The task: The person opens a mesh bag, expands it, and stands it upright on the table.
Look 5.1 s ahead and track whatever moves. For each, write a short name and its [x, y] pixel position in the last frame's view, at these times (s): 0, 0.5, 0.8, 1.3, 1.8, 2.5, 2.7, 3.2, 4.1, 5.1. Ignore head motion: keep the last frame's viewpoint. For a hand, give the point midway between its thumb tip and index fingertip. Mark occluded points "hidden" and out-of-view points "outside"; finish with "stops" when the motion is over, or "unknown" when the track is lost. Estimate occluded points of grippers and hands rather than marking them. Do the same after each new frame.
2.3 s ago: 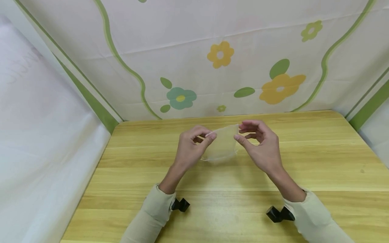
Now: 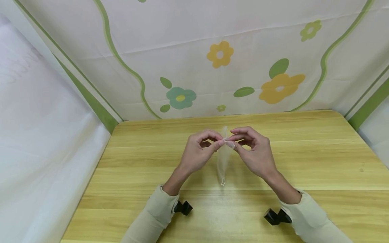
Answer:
left hand: [223, 143] [218, 141] [219, 140] [221, 140] [217, 140] [215, 139] [220, 140] [221, 142] [214, 141] [217, 140]

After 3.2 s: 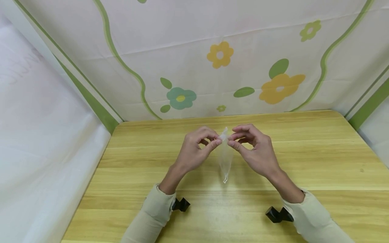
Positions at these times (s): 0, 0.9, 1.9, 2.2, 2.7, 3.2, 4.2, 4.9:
white mesh drawstring bag: [225, 155] [223, 151] [223, 155] [222, 154] [218, 155] [217, 158] [225, 144] [222, 136]
left hand: [221, 143] [214, 141] [217, 140] [214, 138] [220, 145] [222, 147] [221, 144] [216, 141]

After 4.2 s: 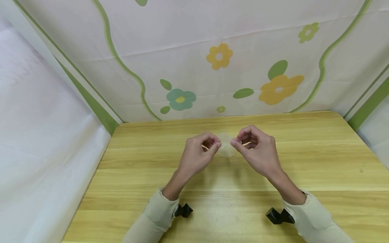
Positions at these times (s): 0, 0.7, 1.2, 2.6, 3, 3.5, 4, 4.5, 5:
white mesh drawstring bag: [225, 145] [221, 137] [222, 139] [225, 135] [223, 140] stops

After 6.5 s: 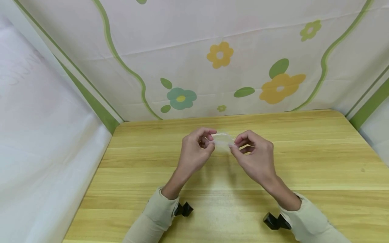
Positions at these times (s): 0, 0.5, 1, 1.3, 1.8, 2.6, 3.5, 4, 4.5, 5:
white mesh drawstring bag: [222, 141] [221, 136] [224, 137] [226, 137] [226, 138] [225, 143] [227, 134] [225, 133] [228, 134] [224, 131]
left hand: [214, 139] [215, 136] [218, 136] [217, 136] [218, 137] [221, 140] [219, 136] [216, 135] [215, 132] [215, 131]
right hand: [234, 146] [231, 142] [238, 138] [241, 135] [239, 137] [234, 142] [234, 144] [234, 142] [240, 143] [239, 138]

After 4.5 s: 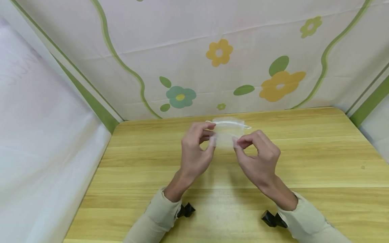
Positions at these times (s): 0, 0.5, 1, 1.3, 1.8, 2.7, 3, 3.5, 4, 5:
white mesh drawstring bag: [227, 132] [223, 130] [224, 127] [223, 125] [225, 123] [226, 126] [226, 128] [227, 131] [225, 133] [225, 139]
left hand: [214, 131] [214, 130] [211, 127] [212, 127] [209, 129] [213, 129] [218, 131] [221, 136] stops
right hand: [239, 142] [239, 137] [236, 140] [237, 138] [244, 135] [241, 134] [242, 133] [240, 134] [236, 137] [230, 141]

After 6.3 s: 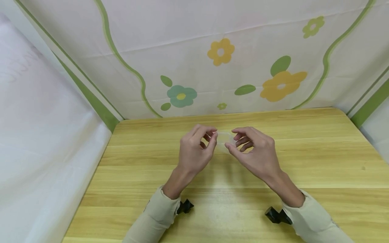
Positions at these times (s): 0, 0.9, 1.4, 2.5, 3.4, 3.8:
white mesh drawstring bag: [224, 140] [226, 131] [225, 131] [225, 139] [226, 138] [226, 133]

